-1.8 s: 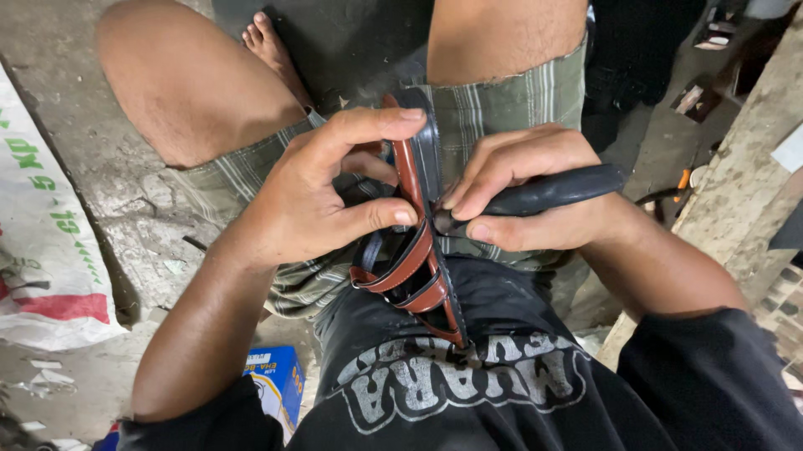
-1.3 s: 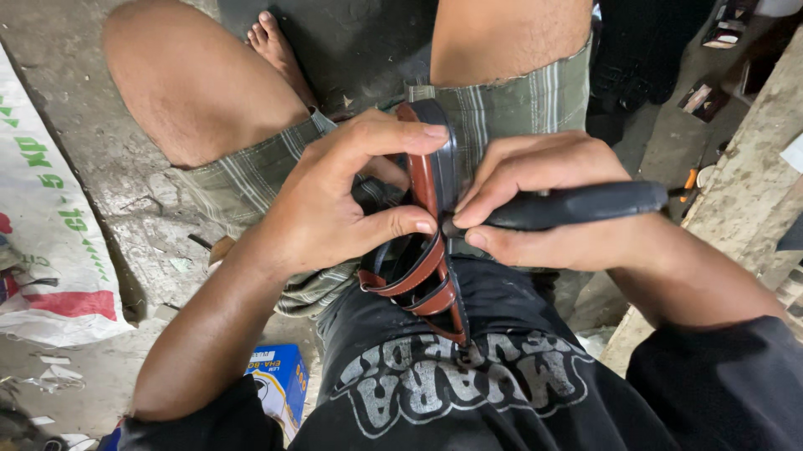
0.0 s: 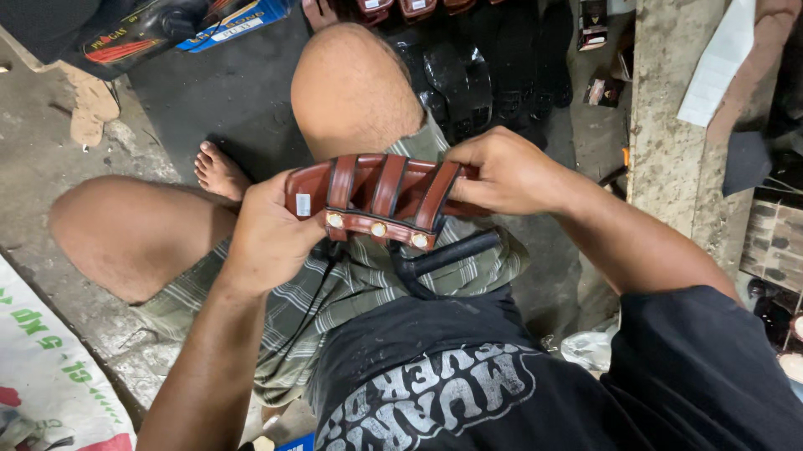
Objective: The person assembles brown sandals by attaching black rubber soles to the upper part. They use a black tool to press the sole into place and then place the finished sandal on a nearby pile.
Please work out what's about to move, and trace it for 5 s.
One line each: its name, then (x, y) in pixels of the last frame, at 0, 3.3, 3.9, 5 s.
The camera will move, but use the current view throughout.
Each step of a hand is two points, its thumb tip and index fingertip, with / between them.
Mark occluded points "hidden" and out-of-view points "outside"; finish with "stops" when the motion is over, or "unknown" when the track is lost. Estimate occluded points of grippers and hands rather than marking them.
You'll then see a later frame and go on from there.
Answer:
left hand: (348, 212)/(347, 181) (207, 10)/outside (166, 32)/outside outside

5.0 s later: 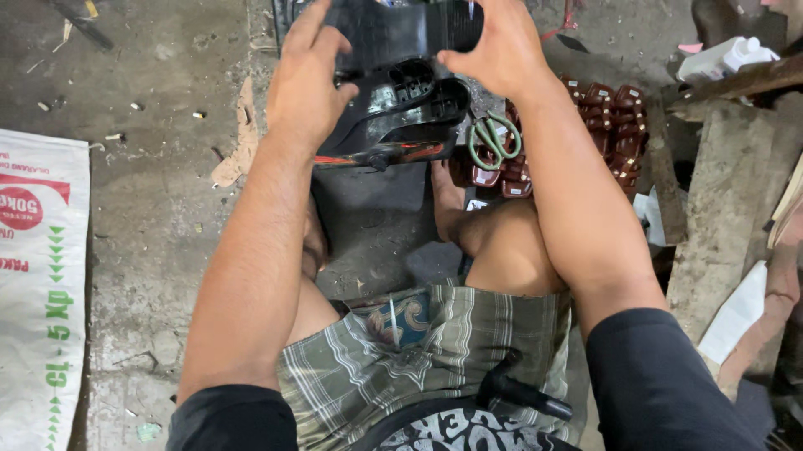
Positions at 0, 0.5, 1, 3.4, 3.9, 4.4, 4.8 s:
black rubber sole: (399, 31) (362, 37) (342, 24) (479, 263) stops
brown strapped sandal upper: hidden hidden hidden hidden (409, 23) (428, 23) (417, 252)
left hand: (351, 94)/(341, 49) (331, 89)/(310, 59) (319, 75)/(284, 44) (440, 171)/(419, 127) (439, 178)/(421, 134) (373, 59)/outside (405, 208)/(403, 179)
right hand: (446, 60)/outside (439, 55)/outside (626, 42)/(672, 12) unknown

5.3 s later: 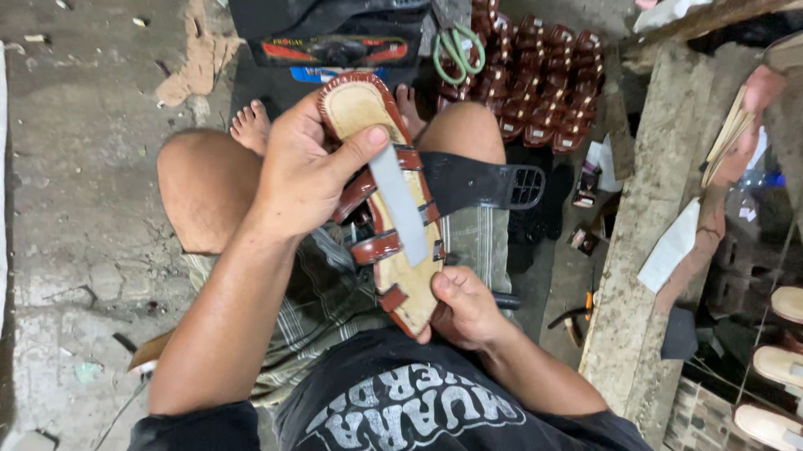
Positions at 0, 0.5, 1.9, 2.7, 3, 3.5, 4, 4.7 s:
black rubber sole: (458, 183) (458, 183) (389, 273) (402, 279) (401, 273) (405, 220) (440, 212) (447, 212)
brown strapped sandal upper: (389, 203) (401, 239) (359, 275) (371, 214) (359, 215) (407, 183) (421, 182) (430, 185)
left hand: (384, 129)/(385, 103) (406, 204)/(393, 139) (270, 216)/(378, 174) (382, 249)/(382, 191) (383, 242)/(381, 194) (309, 224)/(277, 184) (414, 255)/(395, 224) (415, 250)/(391, 213)
right hand: (442, 279)/(407, 294) (495, 185)/(514, 146) (425, 259)/(430, 214) (414, 268)/(412, 218) (406, 270)/(405, 228) (480, 237)/(494, 230) (465, 194)/(476, 177) (467, 198)/(479, 178)

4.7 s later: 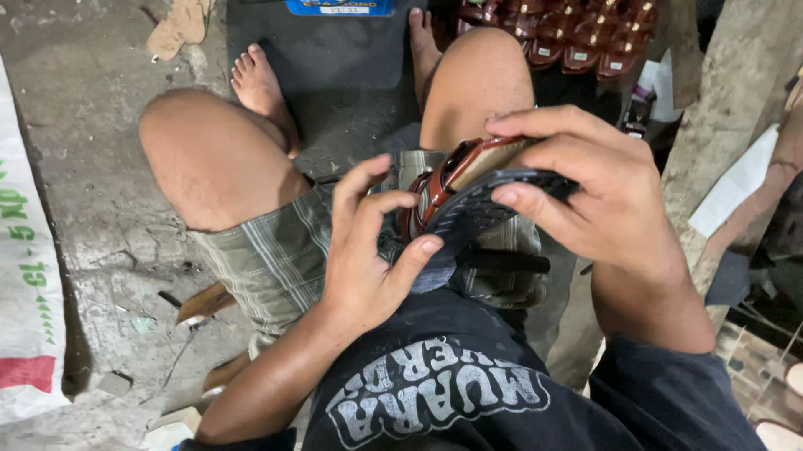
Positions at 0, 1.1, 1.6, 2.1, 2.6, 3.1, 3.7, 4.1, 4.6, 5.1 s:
black rubber sole: (470, 213) (455, 270) (421, 237) (430, 240) (390, 229) (393, 210) (335, 178) (455, 172) (453, 168) (534, 157)
brown strapped sandal upper: (449, 175) (419, 237) (420, 190) (430, 194) (429, 218) (440, 195) (316, 204) (326, 190) (450, 181) (529, 175)
left hand: (436, 243)/(406, 202) (430, 287)/(432, 243) (389, 225)/(385, 195) (403, 213)/(404, 185) (346, 164)/(356, 151) (264, 164)/(247, 119) (457, 199)/(461, 171) (458, 191)/(465, 170) (443, 182)/(440, 163) (506, 181)/(504, 155)
right hand: (495, 190)/(510, 164) (450, 257)/(471, 238) (469, 208)/(478, 189) (475, 207)/(487, 175) (446, 218)/(447, 199) (484, 238)/(474, 200) (463, 208)/(474, 167) (483, 200)/(488, 162) (495, 192)/(490, 157) (617, 196)/(611, 152)

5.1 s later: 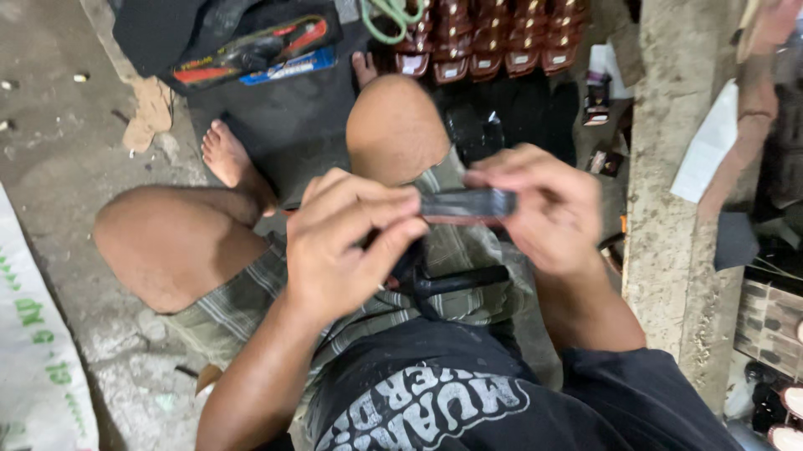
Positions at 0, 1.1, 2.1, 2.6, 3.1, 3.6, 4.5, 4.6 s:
black rubber sole: (433, 204) (351, 227) (362, 217) (359, 215) (333, 249) hidden hidden hidden
brown strapped sandal upper: (433, 220) (364, 253) (395, 265) (394, 269) (319, 194) (358, 185) (349, 250) (353, 258)
left hand: (417, 229)/(406, 209) (338, 291)/(291, 266) (341, 316)/(337, 277) (308, 345)/(353, 277) (181, 283)/(206, 229) (334, 265)/(323, 213) (329, 283)/(321, 227) (339, 274)/(329, 229)
right hand: (514, 224)/(499, 185) (375, 257)/(367, 223) (369, 305)/(375, 267) (372, 326)/(383, 271) (415, 362)/(411, 334) (380, 258)/(374, 207) (383, 290)/(375, 264) (386, 286)/(376, 266)

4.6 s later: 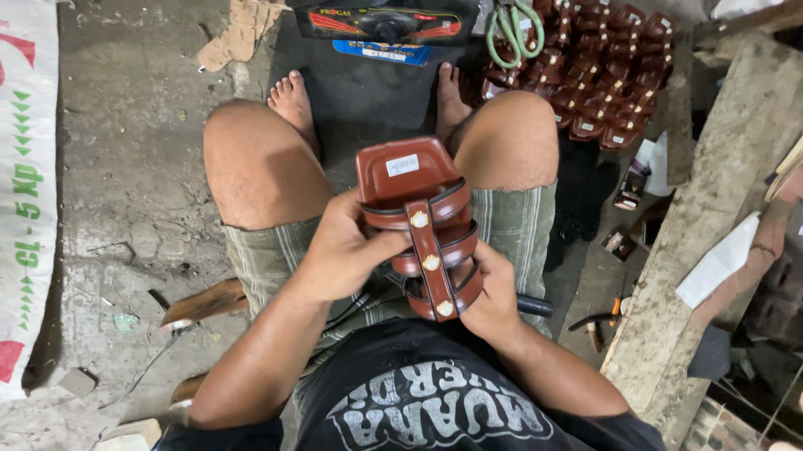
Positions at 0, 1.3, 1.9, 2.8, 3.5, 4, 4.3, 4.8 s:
black-handled hammer tool: (531, 306) (531, 306) (549, 296) (486, 316) (489, 293) (488, 291) (494, 292) (513, 276)
black rubber sole: hidden (412, 210) (413, 255) (411, 249) (415, 253) (411, 253) (417, 258) (431, 260)
brown strapped sandal upper: (420, 225) (396, 228) (398, 255) (395, 249) (397, 254) (392, 251) (395, 255) (406, 258)
left hand: (412, 234)/(416, 188) (422, 261)/(376, 139) (403, 322)/(403, 193) (400, 318)/(403, 194) (403, 290)/(411, 211) (399, 300)/(383, 173) (416, 304)/(396, 191) (421, 285)/(417, 191)
right hand: (436, 264)/(431, 243) (418, 322)/(427, 253) (499, 296)/(508, 267) (440, 322)/(441, 307) (444, 304)/(444, 287) (441, 298)/(443, 283) (442, 303)/(442, 286) (464, 294)/(462, 274)

